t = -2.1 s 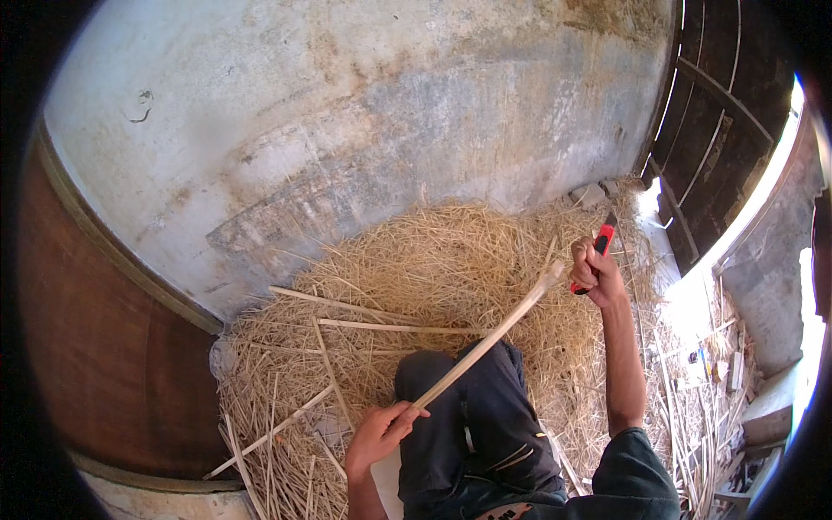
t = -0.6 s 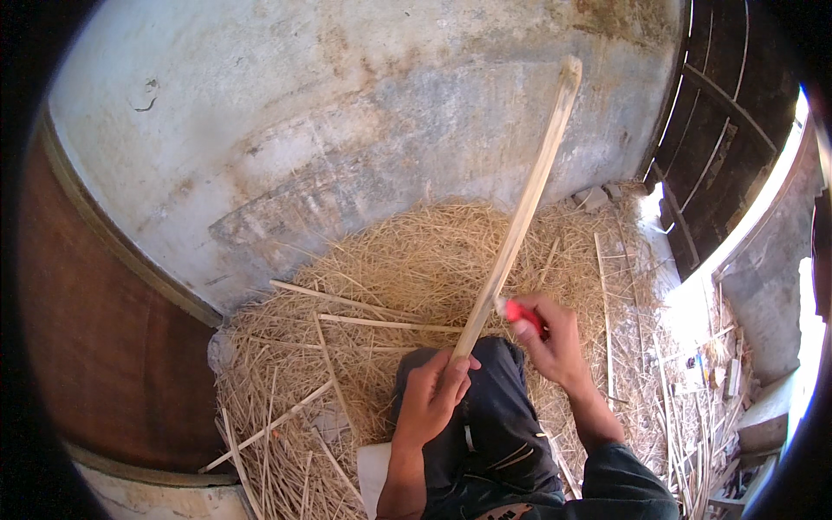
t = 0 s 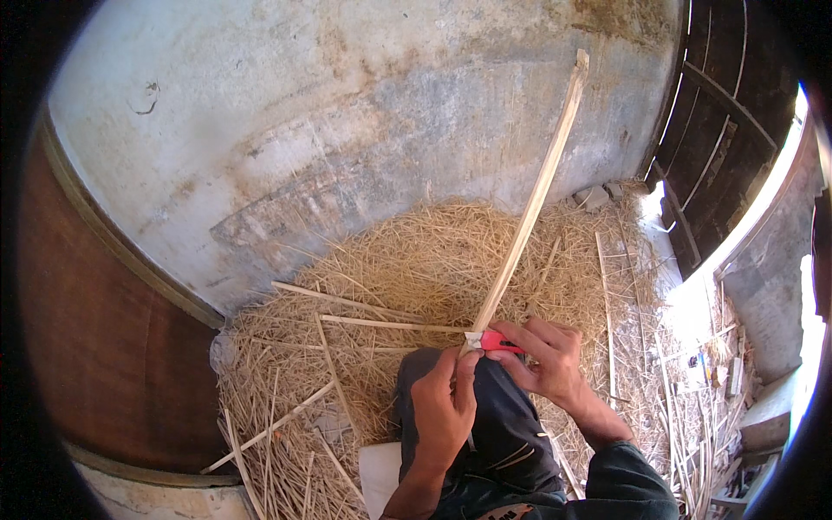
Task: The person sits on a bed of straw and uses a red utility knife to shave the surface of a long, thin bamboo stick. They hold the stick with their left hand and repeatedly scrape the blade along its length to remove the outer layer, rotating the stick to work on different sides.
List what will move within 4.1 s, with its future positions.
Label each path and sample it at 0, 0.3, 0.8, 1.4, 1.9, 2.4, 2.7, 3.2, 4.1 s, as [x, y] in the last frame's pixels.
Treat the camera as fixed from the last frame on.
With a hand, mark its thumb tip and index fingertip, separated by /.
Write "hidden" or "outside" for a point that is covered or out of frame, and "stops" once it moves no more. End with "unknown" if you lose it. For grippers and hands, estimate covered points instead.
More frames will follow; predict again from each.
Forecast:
long thin bamboo stick: [534, 208] [531, 203] [540, 205] [530, 220] [510, 274] [498, 302] [491, 309] [456, 291] [463, 320]
red utility knife: [498, 341] [495, 346] [501, 345] [501, 340] [544, 258] [548, 235] [553, 230] [520, 283] [545, 245]
left hand: [473, 352]/[473, 353] [476, 355]/[475, 356] [475, 357]/[474, 348] [468, 368]/[468, 355] [455, 394]/[458, 384] [448, 414]/[450, 405] [435, 417]/[441, 409] [405, 397]/[402, 384] [392, 409]/[388, 395]
right hand: [492, 355]/[496, 325] [493, 361]/[494, 330] [496, 359]/[500, 329] [497, 350]/[500, 322] [530, 264]/[536, 246] [538, 238]/[543, 225] [544, 230]/[547, 218] [520, 286]/[505, 294] [529, 251]/[533, 247]

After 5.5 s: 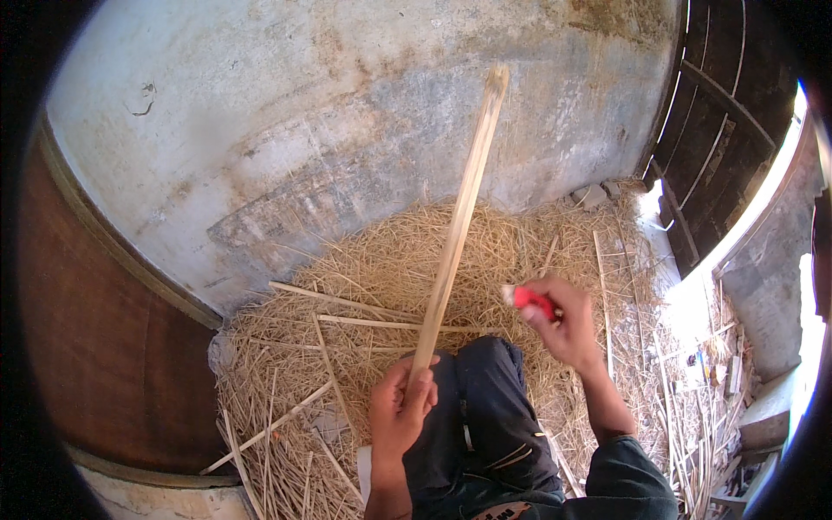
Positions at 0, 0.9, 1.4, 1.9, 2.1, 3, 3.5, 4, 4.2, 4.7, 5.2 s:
long thin bamboo stick: [459, 230] [502, 219] [512, 271] [518, 278] [522, 264] [508, 241] [511, 248] [502, 294] [503, 319] [494, 327] [462, 329]
red utility knife: [532, 300] [485, 341] [546, 261] [537, 291] [533, 293] [493, 349] [497, 347] [539, 280] [564, 249] [566, 250] [612, 225]
left hand: [427, 369]/[435, 361] [459, 358]/[454, 362] [467, 384]/[461, 389] [462, 386]/[465, 382] [459, 374]/[477, 371] [474, 362]/[466, 352] [471, 370]/[466, 355] [453, 398]/[453, 381] [453, 414]/[451, 399] [442, 412]/[441, 400] [416, 422]/[430, 419]
right hand: [521, 308]/[524, 287] [481, 353]/[484, 328] [533, 274]/[539, 258] [504, 298]/[506, 295] [501, 300]/[503, 295] [484, 363]/[487, 334] [496, 349]/[500, 324] [522, 287]/[530, 269] [552, 250]/[559, 238] [553, 252]/[561, 236] [608, 222]/[606, 215]

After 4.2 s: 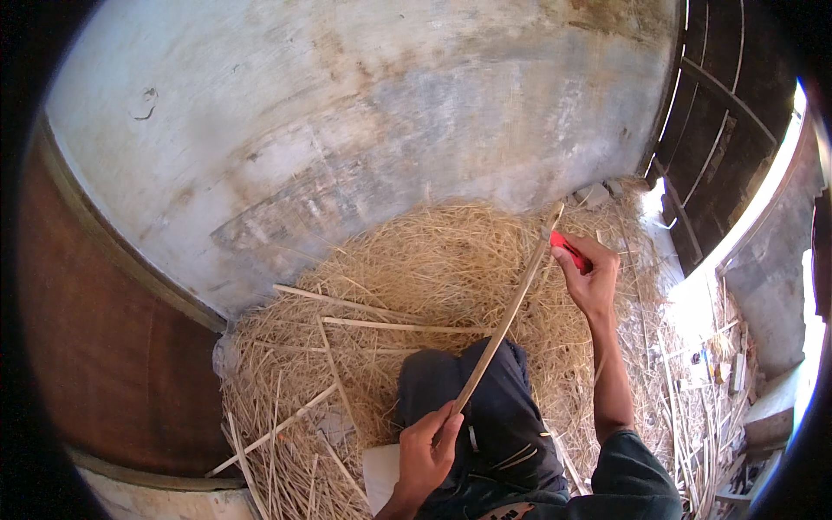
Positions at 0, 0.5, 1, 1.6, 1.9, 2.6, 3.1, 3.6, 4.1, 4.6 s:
long thin bamboo stick: [506, 320] [497, 328] [465, 330] [496, 342] [491, 344] [503, 295] [499, 294] [482, 342] [479, 348] [473, 359]
red utility knife: [566, 248] [568, 250] [613, 223] [561, 273] [552, 283] [503, 350] [503, 344] [544, 280] [540, 282] [534, 292]
left hand: [457, 415]/[455, 401] [446, 413]/[446, 402] [421, 424]/[434, 421] [441, 401]/[470, 401] [458, 390]/[472, 373] [475, 372]/[465, 351] [472, 372]/[468, 357] [459, 398]/[458, 384] [452, 411]/[454, 400] [446, 418]/[452, 408]
right hand: [554, 250]/[561, 237] [555, 252]/[562, 236] [610, 220]/[607, 214] [531, 275]/[521, 269] [525, 286]/[512, 279] [493, 362]/[495, 331] [501, 352]/[501, 327] [528, 290]/[533, 268] [522, 288]/[532, 264] [521, 298]/[531, 273]

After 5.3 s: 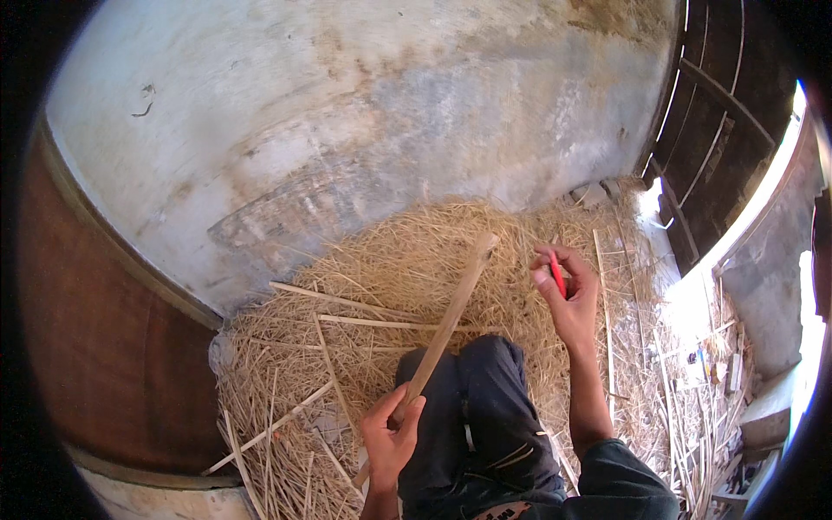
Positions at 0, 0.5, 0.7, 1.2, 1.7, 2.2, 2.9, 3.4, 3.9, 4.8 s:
long thin bamboo stick: [433, 354] [463, 352] [467, 351] [475, 328] [490, 298] [490, 298] [487, 306] [485, 314] [478, 342] [473, 348]
red utility knife: [556, 273] [531, 282] [537, 279] [563, 262] [498, 343] [494, 345] [495, 344] [494, 350] [535, 293] [540, 287]
left hand: [421, 397]/[413, 383] [432, 395]/[456, 399] [436, 393]/[462, 400] [444, 391]/[453, 390] [454, 371]/[460, 368] [463, 366]/[464, 366] [459, 372]/[459, 376] [454, 380]/[455, 386] [451, 404]/[449, 405] [445, 403]/[450, 410]
right hand: [536, 271]/[542, 246] [504, 291]/[503, 263] [504, 290]/[499, 271] [541, 269]/[529, 250] [485, 355]/[492, 331] [486, 358]/[491, 332] [487, 355]/[491, 332] [489, 355]/[493, 336] [527, 298]/[529, 281] [523, 286]/[512, 283]

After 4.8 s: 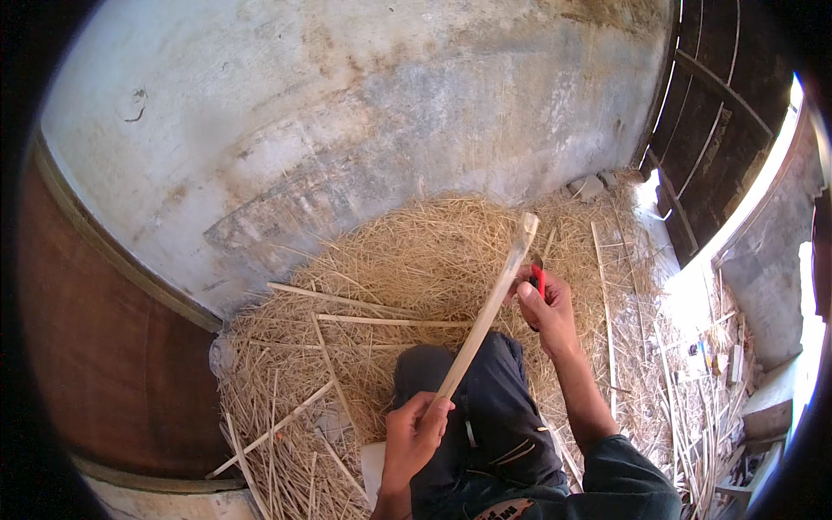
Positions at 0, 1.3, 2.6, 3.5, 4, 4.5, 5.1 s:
long thin bamboo stick: [472, 344] [482, 302] [480, 313] [477, 349] [476, 342] [501, 295] [500, 250]
red utility knife: [538, 282] [490, 349] [494, 350] [549, 268] [537, 277] [578, 215] [500, 319]
left hand: [445, 401]/[450, 407] [468, 366]/[460, 369] [462, 377]/[453, 382] [452, 409]/[451, 417] [453, 399]/[456, 412] [435, 392]/[429, 381] [453, 368]/[446, 353]
right hand: [520, 282]/[509, 278] [480, 365]/[487, 337] [482, 363]/[488, 338] [538, 273]/[546, 258] [529, 284]/[511, 275] [557, 215]/[536, 210] [492, 333]/[495, 307]

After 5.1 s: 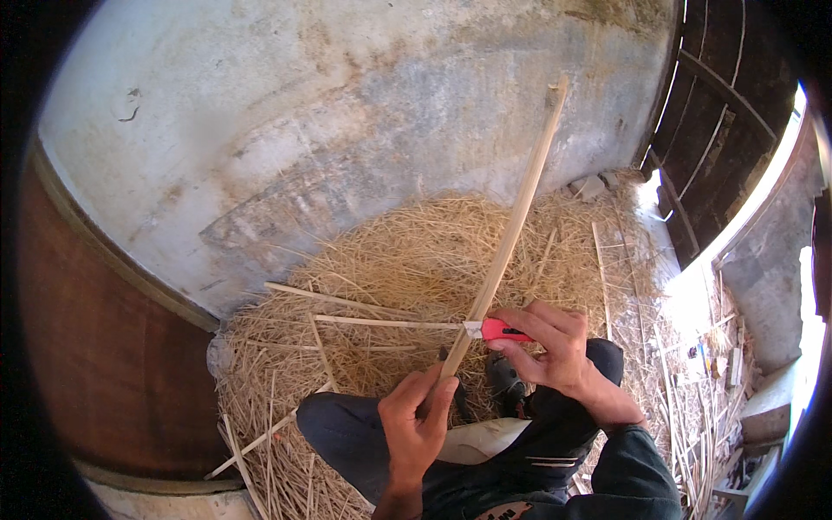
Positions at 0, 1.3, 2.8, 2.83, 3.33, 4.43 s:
long thin bamboo stick: [502, 257] [498, 315] [502, 292] [502, 292] [501, 335] [500, 301]
red utility knife: [501, 330] [538, 271] [503, 350] [503, 350] [584, 256] [509, 361]
left hand: [451, 379]/[445, 363] [454, 403]/[446, 393] [465, 389]/[459, 382] [464, 389]/[459, 382] [460, 415]/[459, 406] [465, 386]/[463, 381]
right hand: [492, 344]/[496, 318] [519, 276]/[516, 266] [495, 362]/[501, 336] [494, 362]/[501, 336] [575, 252]/[581, 242] [498, 371]/[501, 346]

